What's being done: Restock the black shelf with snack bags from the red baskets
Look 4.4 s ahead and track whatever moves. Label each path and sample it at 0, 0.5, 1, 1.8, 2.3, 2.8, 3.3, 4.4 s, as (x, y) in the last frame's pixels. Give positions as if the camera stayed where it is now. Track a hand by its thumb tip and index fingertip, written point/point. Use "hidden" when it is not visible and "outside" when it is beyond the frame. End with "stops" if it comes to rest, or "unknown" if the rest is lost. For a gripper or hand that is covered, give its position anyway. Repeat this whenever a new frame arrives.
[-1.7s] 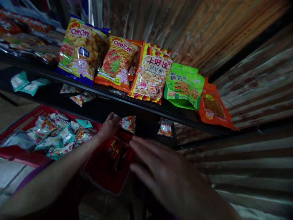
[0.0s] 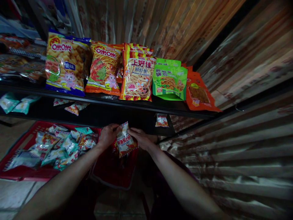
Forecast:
small white and orange snack bag with striped edges: (125, 141) (129, 133) (120, 129) (117, 128) (120, 125) (121, 122) (112, 127) (128, 144)
left hand: (121, 127)/(121, 128) (127, 134)/(128, 132) (119, 133)/(118, 132) (117, 130)/(117, 129) (118, 137)/(119, 129) (117, 129)/(117, 127) (113, 128)/(118, 125) (120, 149)/(119, 144)
right hand: (128, 131)/(126, 130) (133, 125)/(133, 125) (128, 130)/(126, 129) (127, 132)/(128, 133) (127, 131)/(129, 131) (129, 131)/(126, 130) (121, 143)/(118, 131) (131, 146)/(128, 140)

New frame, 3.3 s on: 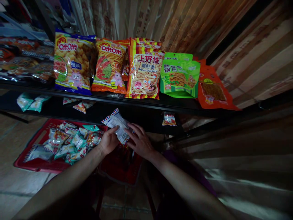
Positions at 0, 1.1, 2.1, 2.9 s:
small white and orange snack bag with striped edges: (119, 126) (135, 143) (128, 140) (127, 139)
left hand: (119, 127)/(124, 124) (127, 148)/(125, 143) (126, 138)/(124, 138) (123, 132)/(125, 133)
right hand: (127, 142)/(124, 130) (138, 145)/(134, 139) (132, 142)/(131, 137) (131, 145)/(130, 138)

